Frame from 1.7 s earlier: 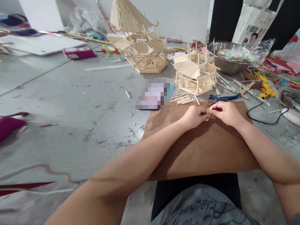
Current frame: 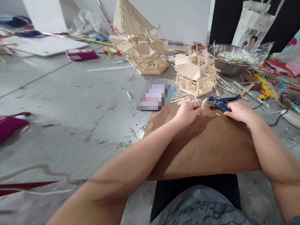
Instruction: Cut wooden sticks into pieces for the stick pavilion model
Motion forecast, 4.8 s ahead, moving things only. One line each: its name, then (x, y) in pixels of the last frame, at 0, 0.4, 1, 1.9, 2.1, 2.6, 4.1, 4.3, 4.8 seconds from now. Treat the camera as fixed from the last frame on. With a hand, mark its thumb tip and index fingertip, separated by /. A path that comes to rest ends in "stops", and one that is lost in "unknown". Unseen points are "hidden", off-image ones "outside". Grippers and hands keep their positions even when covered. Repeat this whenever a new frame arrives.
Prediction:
blue cutting pliers: (222, 104) (225, 88) (225, 88) (210, 100) (209, 100) (209, 100) (217, 94) (212, 100) (211, 103)
short wooden stick: (204, 104) (203, 101) (210, 110) (196, 101) (196, 101) (196, 101) (199, 100) (201, 103) (199, 106)
short wooden stick: (205, 102) (204, 99) (212, 108) (198, 99) (198, 99) (198, 99) (201, 98) (202, 101) (200, 104)
left hand: (204, 108)/(203, 115) (204, 106)/(205, 110) (211, 115)/(212, 116) (197, 101)/(196, 105) (198, 101)/(197, 104) (197, 102)/(196, 103) (200, 104)/(198, 111) (203, 105)/(200, 112) (202, 108)/(199, 113)
right hand: (225, 112)/(229, 112) (227, 102)/(233, 103) (226, 104)/(218, 96) (218, 113)/(214, 99) (218, 113)/(214, 100) (219, 112)/(216, 101) (222, 107)/(220, 100) (220, 110)/(217, 100) (221, 111)/(217, 100)

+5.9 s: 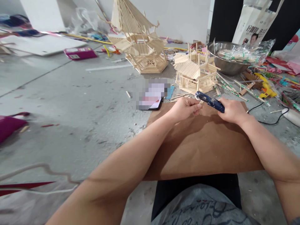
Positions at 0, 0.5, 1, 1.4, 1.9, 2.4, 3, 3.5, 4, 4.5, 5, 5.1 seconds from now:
blue cutting pliers: (210, 102) (220, 93) (218, 101) (222, 110) (221, 108) stops
short wooden stick: (202, 103) (201, 99) (189, 99) (191, 100) hidden hidden hidden hidden hidden hidden hidden hidden
long wooden chopstick: hidden hidden hidden hidden hidden (249, 93) (211, 95) (195, 105) (211, 97) (231, 100) (230, 100) (229, 98)
long wooden chopstick: hidden hidden hidden hidden hidden (249, 92) (211, 95) (195, 105) (212, 97) (232, 101) (231, 101) (229, 99)
clear chopstick wrapper with green print: hidden hidden hidden hidden hidden (250, 95) (213, 97) (201, 119) (203, 122) hidden hidden hidden
left hand: (203, 106)/(198, 114) (201, 104)/(197, 112) (187, 98)/(186, 103) (186, 97)/(186, 101) (196, 104)/(196, 106) (201, 109)/(202, 111) (205, 103)/(205, 101) (196, 91)/(197, 103) (211, 110)/(207, 118) (214, 120)/(207, 125) (213, 115)/(206, 123) (212, 115)/(205, 123)
right hand: (219, 111)/(218, 105) (224, 105)/(225, 100) (219, 109)/(225, 101) (219, 104)/(223, 99) (236, 96)/(239, 101) (249, 94)/(251, 97) (219, 102)/(216, 96) (200, 126)/(208, 130) (211, 113)/(207, 107) (240, 87)/(232, 93) (248, 82)/(241, 89) (241, 84)/(234, 91)

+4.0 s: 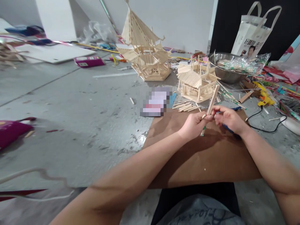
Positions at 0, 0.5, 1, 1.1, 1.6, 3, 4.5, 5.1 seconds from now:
short wooden stick: hidden hidden hidden hidden hidden (193, 106) (198, 103) (209, 122)
long wooden chopstick: (211, 105) (230, 108) (230, 108) (228, 107) (229, 106) (255, 93) (256, 92) (227, 108)
long wooden chopstick: (213, 105) (231, 109) (231, 109) (229, 107) (230, 107) (251, 92) (220, 101) (220, 101)
left hand: (212, 117)/(208, 125) (214, 127)/(208, 132) (213, 123)/(206, 131) (212, 122)/(205, 130) (205, 118)/(200, 123) (195, 107)/(191, 114) (200, 107)/(202, 110) (214, 126)/(214, 127)
right hand: (212, 120)/(208, 115) (239, 97)/(232, 102) (246, 92)/(240, 98) (240, 94)/(233, 100) (261, 87)/(253, 94) (277, 91)/(267, 92) (262, 92)/(261, 80) (224, 106)/(221, 111)

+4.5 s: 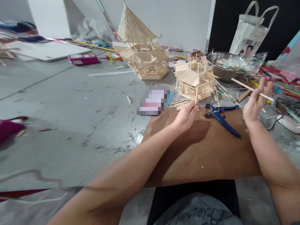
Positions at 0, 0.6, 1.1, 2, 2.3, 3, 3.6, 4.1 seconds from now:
short wooden stick: (196, 101) (207, 120) (206, 122) (205, 123) (205, 123) (204, 125) (205, 124) (206, 120)
long wooden chopstick: (253, 90) (225, 106) (215, 102) (212, 104) (212, 105) (212, 105) (215, 102) (221, 97)
left hand: (197, 105)/(200, 109) (211, 125)/(211, 126) (209, 125)/(205, 130) (207, 128)/(205, 131) (208, 130)/(206, 131) (208, 129)/(204, 133) (208, 126)/(205, 131) (211, 121)/(209, 127)
right hand: (259, 90)/(258, 79) (221, 104)/(219, 109) (207, 115)/(205, 116) (205, 122)/(203, 123) (206, 123)/(203, 124) (206, 123)/(204, 124) (206, 122)/(205, 120) (208, 116)/(210, 113)

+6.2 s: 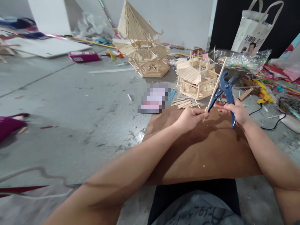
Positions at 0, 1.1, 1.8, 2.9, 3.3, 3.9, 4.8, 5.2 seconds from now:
blue cutting pliers: (225, 94) (216, 99) (208, 106) (211, 113) (214, 119) (214, 120) (210, 107) (209, 106)
short wooden stick: (206, 112) (194, 99) hidden hidden hidden hidden hidden hidden
long wooden chopstick: (216, 88) (205, 71) (218, 83) (213, 97) (213, 105) (214, 105) (216, 88) (219, 87)
left hand: (209, 115)/(207, 120) (196, 101)/(195, 108) (196, 104)/(193, 108) (199, 111)/(197, 117) (199, 116)/(200, 119) (199, 116)/(199, 119) (196, 102)/(196, 110) (200, 106)/(199, 108)
right hand: (224, 106)/(223, 99) (220, 113)/(220, 96) (216, 117)/(214, 102) (215, 123)/(218, 124) (218, 130)/(221, 133) (217, 130)/(221, 133) (218, 119)/(215, 111) (216, 119)/(215, 105)

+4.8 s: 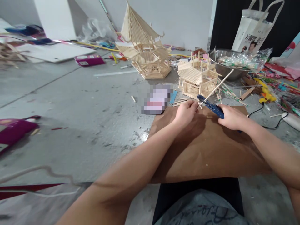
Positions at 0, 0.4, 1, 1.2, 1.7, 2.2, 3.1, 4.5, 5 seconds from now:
long wooden chopstick: (217, 88) (220, 87) (228, 88) (229, 88) (229, 90) (235, 93) (226, 90) stops
left hand: (198, 102)/(198, 110) (201, 106)/(201, 108) (208, 105)/(206, 110) (208, 104)/(204, 111) (203, 107)/(204, 111) (212, 110)/(208, 116) (211, 109)/(205, 112) stops
right hand: (220, 118)/(216, 111) (218, 118)/(217, 104) (220, 118)/(216, 104) (221, 118)/(215, 104) (217, 119)/(215, 104) (220, 119)/(214, 103) (222, 119)/(215, 101) (220, 119)/(215, 105) (221, 119)/(216, 105)

